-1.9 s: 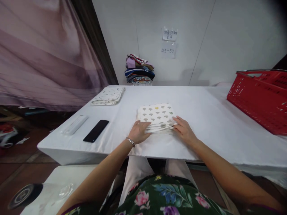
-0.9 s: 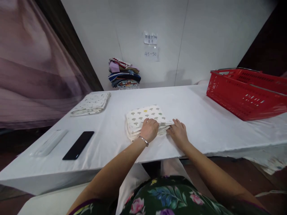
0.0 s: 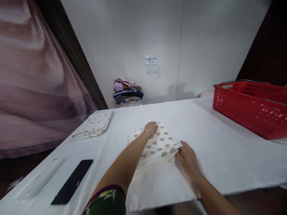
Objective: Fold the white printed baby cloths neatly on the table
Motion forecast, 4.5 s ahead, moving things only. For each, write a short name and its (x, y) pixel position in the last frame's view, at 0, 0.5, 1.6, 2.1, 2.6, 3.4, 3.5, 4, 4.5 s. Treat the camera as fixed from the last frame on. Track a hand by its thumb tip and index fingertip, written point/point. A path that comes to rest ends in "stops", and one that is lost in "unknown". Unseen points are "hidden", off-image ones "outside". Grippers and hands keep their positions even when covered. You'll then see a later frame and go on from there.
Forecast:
left hand: (157, 126)/(156, 124) (161, 122)/(159, 122) (174, 158)/(169, 147) (164, 151)/(165, 148) (167, 152)/(165, 149) (170, 158)/(170, 153) (172, 157)/(172, 153) (174, 146)/(173, 144) (174, 147)/(173, 144)
right hand: (179, 152)/(178, 153) (179, 151)/(178, 152) (183, 152)/(182, 154) (183, 153)/(181, 152) (181, 153)/(177, 153) (183, 155)/(179, 153) (185, 153)/(181, 152) (185, 151)/(182, 150) (181, 150)/(179, 148)

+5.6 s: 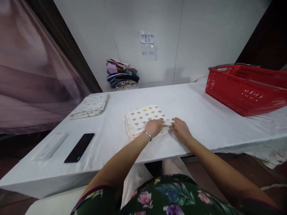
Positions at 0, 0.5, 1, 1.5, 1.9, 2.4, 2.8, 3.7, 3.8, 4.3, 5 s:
left hand: (163, 126)/(162, 122) (164, 132)/(164, 131) (160, 130)/(159, 132) (158, 128)/(158, 130) (158, 129)/(159, 130) (145, 118)/(143, 117) (145, 120)/(143, 117) (146, 121)/(144, 117) (146, 121)/(144, 117) (146, 121)/(144, 117) (140, 137)/(140, 128)
right hand: (173, 126)/(171, 126) (171, 125)/(169, 123) (171, 125)/(169, 124) (168, 129)/(166, 130) (161, 130)/(162, 130) (164, 131)/(162, 133) (159, 131)/(160, 132) (155, 135)/(156, 137) (154, 135)/(155, 136) (150, 137)/(151, 138) (147, 137)/(147, 137)

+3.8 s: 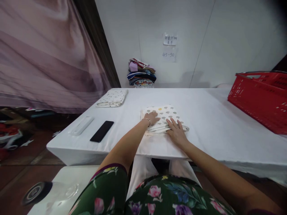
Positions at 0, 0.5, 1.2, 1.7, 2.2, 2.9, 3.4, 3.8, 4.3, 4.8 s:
left hand: (160, 118)/(158, 115) (160, 118)/(158, 115) (153, 132)/(155, 124) (154, 135)/(155, 123) (147, 131)/(150, 123) (147, 136)/(146, 136) (145, 138)/(147, 135) (145, 138)/(149, 133) stops
right hand: (167, 132)/(168, 133) (163, 133)/(163, 134) (160, 133)/(159, 133) (157, 133)/(157, 133) (157, 135)/(156, 135) (157, 134)/(155, 135) (159, 132)/(154, 133) (157, 131)/(152, 127) (155, 136)/(151, 129) (155, 129)/(151, 128)

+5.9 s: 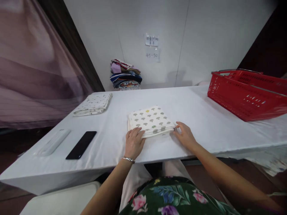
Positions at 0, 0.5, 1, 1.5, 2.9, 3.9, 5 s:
left hand: (144, 138)/(145, 132) (143, 135)/(144, 131) (166, 135)/(169, 130) (166, 124)/(166, 125) (171, 127)/(172, 128) (163, 132)/(169, 125) (152, 134)/(160, 127)

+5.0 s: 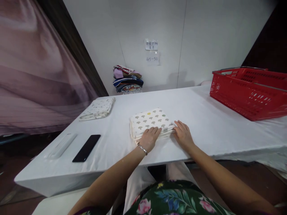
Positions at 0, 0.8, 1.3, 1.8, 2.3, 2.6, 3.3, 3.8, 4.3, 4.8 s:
white mushroom-print baby cloth: (150, 124) (151, 124) (150, 124) (151, 124) (149, 125) (149, 126) (151, 125) (152, 125) (153, 125) (163, 118)
left hand: (154, 136)/(161, 129) (139, 141)/(145, 132) (139, 144)/(143, 134) (152, 136)/(148, 129) (151, 138)/(146, 130) (150, 139)/(146, 130) (145, 121)/(139, 116) (143, 121)/(138, 116) (136, 121)/(133, 123) (148, 119)/(146, 122)
right hand: (176, 132)/(173, 130) (177, 133)/(175, 132) (177, 133)/(172, 130) (177, 134)/(173, 132) (167, 128)/(163, 124) (158, 129)/(159, 122) (153, 118)/(155, 112) (156, 116)/(157, 111) (163, 118)/(168, 115) (172, 107)/(175, 102)

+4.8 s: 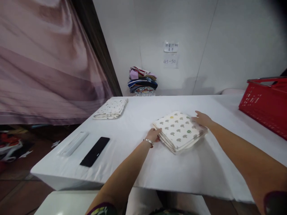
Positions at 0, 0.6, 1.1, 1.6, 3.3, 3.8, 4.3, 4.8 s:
white mushroom-print baby cloth: (178, 130) (179, 130) (177, 128) (178, 127) (179, 142) (180, 142) (176, 143) (176, 143)
left hand: (161, 128)/(158, 130) (160, 140)/(162, 130) (165, 139)/(177, 136) (167, 137)/(178, 134) (157, 133)/(152, 128) (154, 129)/(152, 127) (160, 134)/(157, 136) (157, 133)/(155, 136)
right hand: (191, 118)/(194, 112) (216, 137)/(210, 132) (209, 127)/(207, 124) (200, 124)/(201, 123) (189, 124)/(190, 123) (190, 125)/(191, 120) (174, 139)/(171, 132) (170, 132)/(166, 128)

